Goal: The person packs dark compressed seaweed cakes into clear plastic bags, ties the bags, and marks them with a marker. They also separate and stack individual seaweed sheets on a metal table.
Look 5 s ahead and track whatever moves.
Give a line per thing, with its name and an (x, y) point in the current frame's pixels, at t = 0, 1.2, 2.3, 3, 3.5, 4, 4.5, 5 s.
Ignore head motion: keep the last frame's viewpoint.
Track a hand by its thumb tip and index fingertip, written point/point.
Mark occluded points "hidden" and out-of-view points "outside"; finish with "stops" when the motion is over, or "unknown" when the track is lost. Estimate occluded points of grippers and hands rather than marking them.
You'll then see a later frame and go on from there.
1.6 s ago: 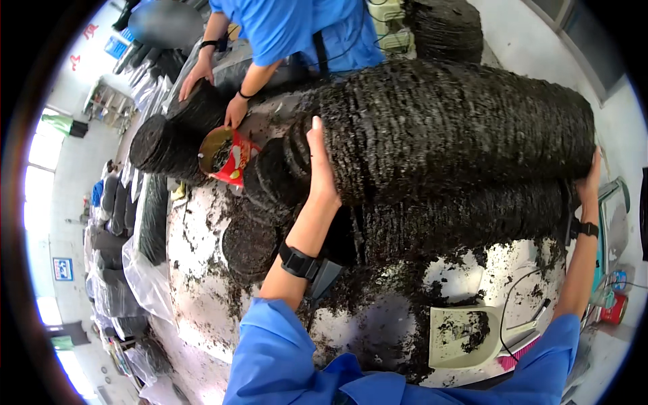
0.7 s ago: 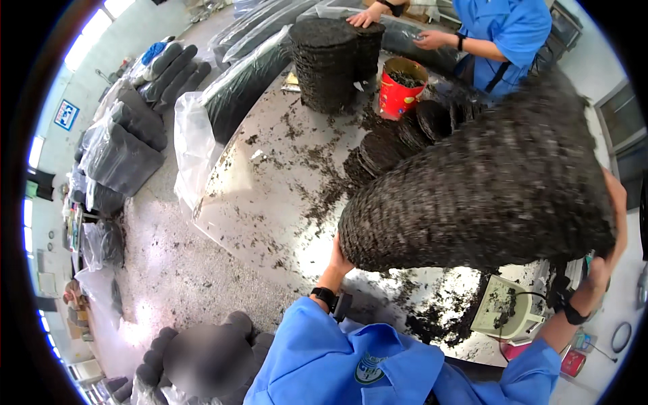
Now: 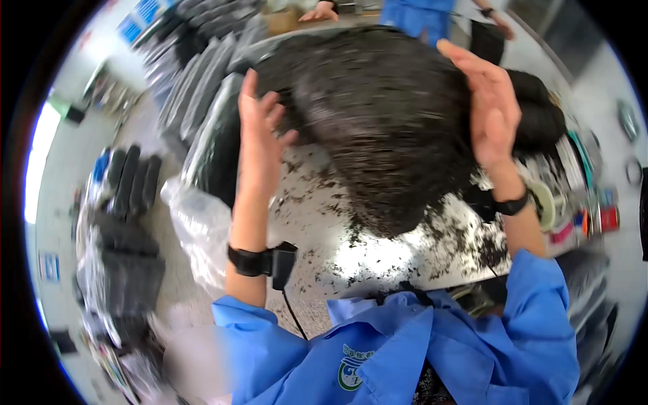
tall stack of dark seaweed cakes: (390, 192) (409, 180) stops
stack of dark seaweed cakes: (383, 101) (292, 259) (352, 256) (366, 256) (347, 253) (368, 263) stops
pale green dustpan: (542, 206) (542, 206) (493, 224) (473, 243) stops
clear plastic bag: (199, 233) (199, 233) (199, 233) (199, 233) (199, 233) (203, 257) (206, 261) (206, 261)
left hand: (253, 95)/(264, 81) (237, 275)/(217, 259) (334, 279)/(311, 273) (329, 263)/(323, 250) (242, 227)/(231, 213) (204, 305)/(200, 299) (319, 264)/(317, 244) (337, 268)/(324, 242)
right hand: (463, 104)/(450, 57) (354, 241)/(355, 250) (502, 251)/(502, 252) (406, 276)/(418, 257) (380, 290)/(387, 269) (369, 320)/(369, 283) (370, 309)/(373, 265) (369, 301)/(373, 263)

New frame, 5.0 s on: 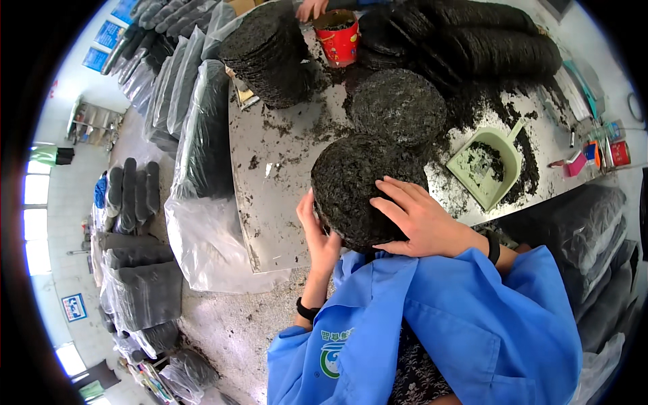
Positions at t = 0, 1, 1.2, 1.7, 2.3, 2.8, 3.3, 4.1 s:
round dark seaweed cake: (362, 188) (401, 103) (442, 100) (385, 146) (312, 180) (294, 216) stops
round dark seaweed cake: hidden (325, 158) (321, 163) (377, 150) (312, 180) (294, 216) stops
round dark seaweed cake: hidden hidden hidden hidden hidden (370, 185) (371, 177) (402, 144)
left hand: (338, 216)/(319, 191) (338, 198)/(316, 173) (303, 204)/(299, 197) (344, 204)/(361, 180) (274, 208)/(268, 192) (285, 216)/(275, 207) (333, 201)/(316, 184) (330, 200)/(317, 189)
right hand: (380, 247)/(376, 201) (438, 123)/(444, 107) (485, 108)/(491, 94) (449, 133)/(441, 119) (375, 217)/(362, 211) (401, 240)/(393, 192) (391, 226)/(390, 195) (416, 209)/(419, 173)

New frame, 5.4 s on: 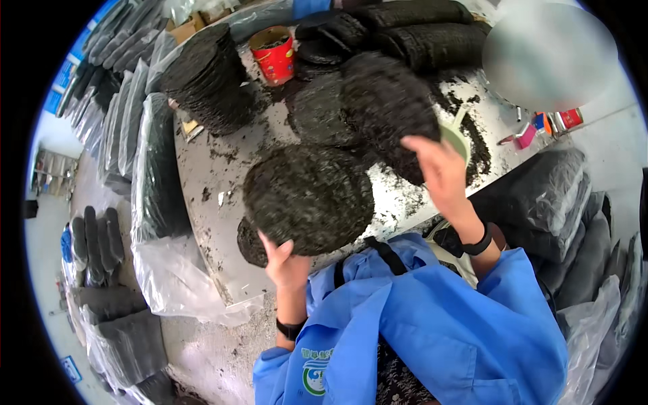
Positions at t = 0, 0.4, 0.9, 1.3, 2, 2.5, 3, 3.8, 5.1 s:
round dark seaweed cake: (391, 114) (327, 154) (382, 132) (322, 180) (262, 241) (252, 247) (252, 247) (252, 247) hidden
round dark seaweed cake: (305, 199) (307, 198) (254, 160) (311, 186) (262, 241) (252, 247) (252, 247) (252, 247) hidden
round dark seaweed cake: hidden hidden hidden hidden hidden (315, 196) (378, 135) (337, 192) (255, 246)
round dark seaweed cake: hidden hidden hidden hidden hidden hidden (315, 199) (334, 195) (251, 247)
left hand: (289, 247)/(268, 207) (296, 231)/(280, 195) (271, 225)/(248, 203) (296, 207)/(260, 184) (272, 255)/(252, 243) (303, 220)/(301, 200) (291, 233)/(296, 217) (315, 248)/(286, 217) (291, 226)/(279, 224)
right hand: (417, 156)/(407, 142) (368, 195)/(370, 159) (436, 134)/(445, 111) (399, 166)/(394, 138) (348, 253)/(332, 211) (346, 249)/(334, 199) (422, 141)/(413, 137) (394, 172)/(378, 171) (396, 160)/(395, 146)

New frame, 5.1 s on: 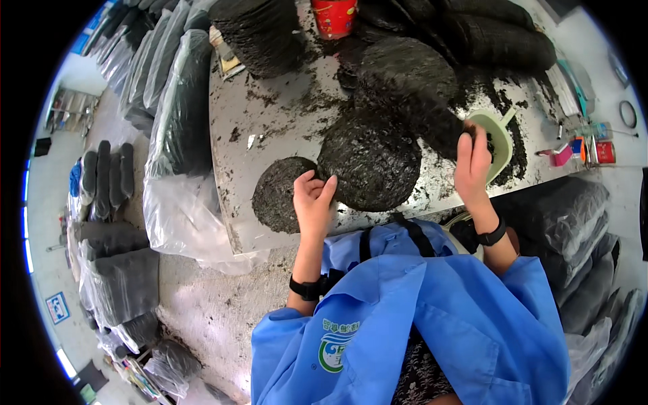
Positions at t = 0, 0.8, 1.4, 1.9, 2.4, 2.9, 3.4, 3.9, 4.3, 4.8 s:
round dark seaweed cake: (430, 119) (368, 152) (433, 95) (459, 101) (306, 180) (291, 198) (290, 200) hidden hidden hidden
round dark seaweed cake: hidden hidden (365, 169) (355, 170) (305, 182) (291, 198) (282, 199) stops
round dark seaweed cake: hidden hidden hidden hidden hidden (371, 165) (380, 152) (466, 109) (415, 159) hidden
round dark seaweed cake: hidden hidden hidden hidden hidden hidden hidden (357, 171) (361, 165) (372, 172)
left hand: (330, 180)/(315, 175) (315, 186)/(305, 181) (329, 194)/(301, 179) (323, 190)/(314, 179) (271, 195)/(260, 186) (300, 206)/(288, 194) (363, 168)/(364, 155) (315, 204)/(315, 182) (310, 195)/(310, 175) (358, 200)/(346, 178)
right hand: (461, 136)/(461, 121) (404, 191)/(392, 184) (482, 120)/(486, 107) (504, 129)/(508, 112) (396, 171)/(394, 138) (389, 217)/(380, 178) (391, 203)/(400, 151) (510, 132)/(501, 121) (442, 147)/(436, 135) (404, 158)/(402, 152)

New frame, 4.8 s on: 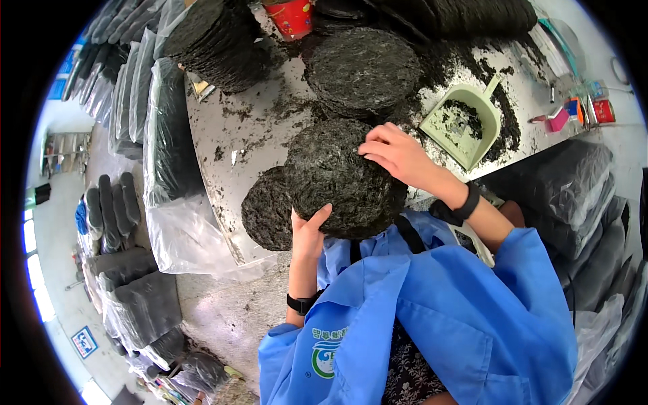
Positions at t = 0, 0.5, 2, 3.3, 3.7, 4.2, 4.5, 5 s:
round dark seaweed cake: (339, 177) (357, 169) (242, 190) (239, 228) (239, 228) (239, 228) (239, 228) hidden
round dark seaweed cake: hidden hidden hidden (312, 181) (356, 116) (358, 149) (339, 168) (258, 216)
round dark seaweed cake: hidden hidden hidden hidden (310, 181) (272, 168) (341, 167) (259, 215)
left hand: (330, 207)/(318, 186) (338, 203)/(324, 181) (276, 230)/(256, 209) (313, 211)/(297, 181) (285, 215)/(288, 194) (285, 228)/(274, 210) (312, 227)/(278, 199) (244, 233)/(219, 230)
right hand: (371, 158)/(367, 153) (377, 147)/(378, 145) (393, 123)/(406, 116) (349, 226)/(341, 179) (387, 146)/(390, 127) (404, 126)/(405, 101) (396, 132)/(385, 117) (367, 193)/(357, 169)

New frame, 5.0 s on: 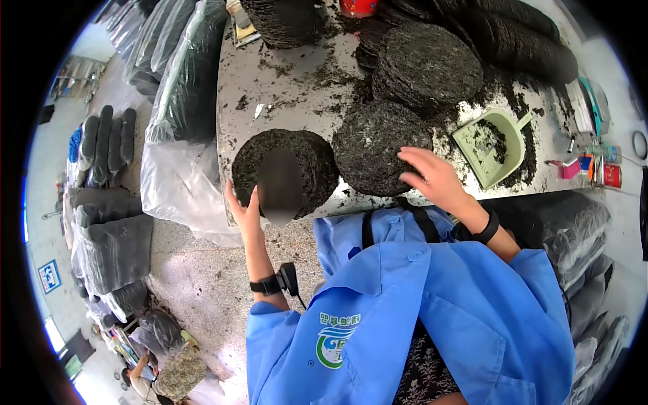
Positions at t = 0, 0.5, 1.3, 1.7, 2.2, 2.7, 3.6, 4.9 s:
round dark seaweed cake: (275, 174) (287, 167) hidden hidden hidden hidden hidden hidden
round dark seaweed cake: (382, 148) (382, 148) (390, 149) (392, 149) (395, 153) (385, 152) (433, 128) (315, 156)
round dark seaweed cake: hidden hidden hidden hidden hidden hidden (331, 169) (312, 159)
left hand: (256, 188)/(227, 178) (287, 179)/(265, 162) (352, 167)/(332, 163) (351, 167)/(328, 164) (346, 168)/(333, 160) (376, 164)/(357, 149) (282, 194)/(294, 165) (264, 203)/(275, 166)
right hand: (406, 178)/(404, 151) (378, 155)/(381, 145) (441, 136)/(438, 139) (501, 147)/(502, 146) (464, 150)/(465, 148) (408, 216)/(409, 153) (479, 139)/(489, 121) (364, 186)/(364, 180)

